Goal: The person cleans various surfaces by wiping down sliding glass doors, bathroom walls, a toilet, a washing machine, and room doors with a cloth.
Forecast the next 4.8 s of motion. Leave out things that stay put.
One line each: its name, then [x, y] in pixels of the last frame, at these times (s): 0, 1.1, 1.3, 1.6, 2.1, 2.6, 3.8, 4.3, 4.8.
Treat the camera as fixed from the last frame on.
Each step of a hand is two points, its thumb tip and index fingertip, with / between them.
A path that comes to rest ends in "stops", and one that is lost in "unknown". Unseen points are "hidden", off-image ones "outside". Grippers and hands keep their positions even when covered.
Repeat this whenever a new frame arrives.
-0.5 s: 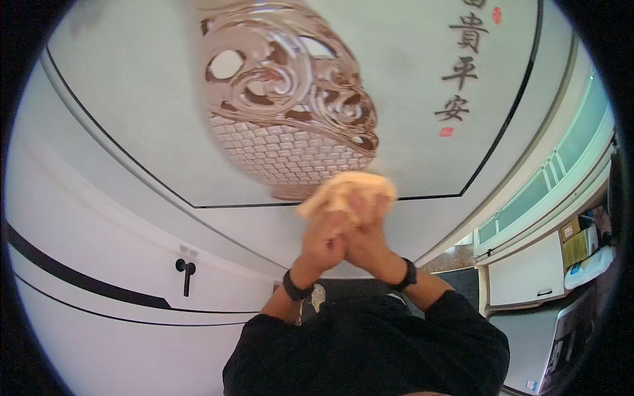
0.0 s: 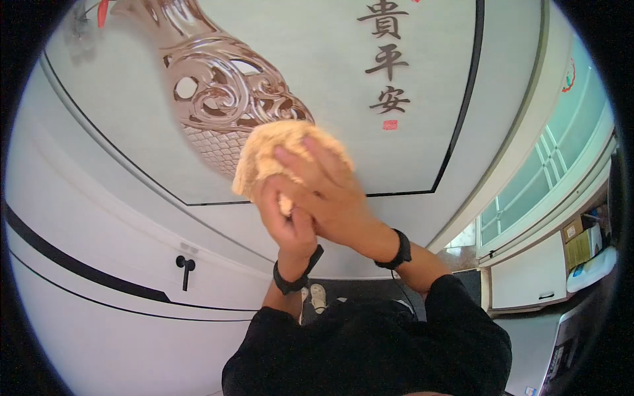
yellow-orange cleaning cloth: [289, 158] [388, 159] [346, 197] [268, 170] [238, 198] [160, 187] [142, 160] [219, 200] [247, 175]
left hand: [299, 199]/[283, 178] [395, 205]/[396, 167] [348, 230]/[346, 203] [276, 207]/[263, 177] [247, 222]/[239, 202] [169, 202]/[164, 177] [157, 188]/[144, 157] [235, 224]/[227, 195] [264, 206]/[252, 172]
right hand: [292, 202]/[276, 179] [378, 197]/[388, 169] [343, 228]/[342, 213] [273, 211]/[261, 191] [248, 228]/[231, 211] [180, 215]/[160, 199] [151, 187]/[137, 174] [233, 227]/[217, 211] [263, 206]/[252, 176]

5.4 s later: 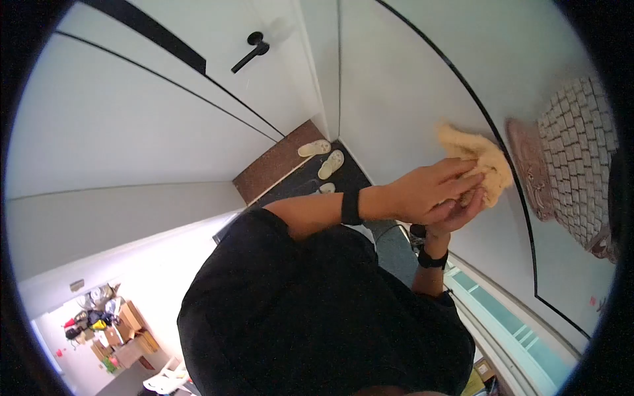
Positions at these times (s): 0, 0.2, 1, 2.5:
yellow-orange cleaning cloth: [480, 160] [432, 163] [277, 18] [300, 14]
left hand: [455, 208]/[475, 183] [412, 196]/[431, 174] [265, 31]/[263, 21] [279, 11]/[273, 5]
right hand: [449, 195]/[478, 186] [396, 189]/[446, 178] [259, 36]/[252, 19] [278, 41]/[277, 26]

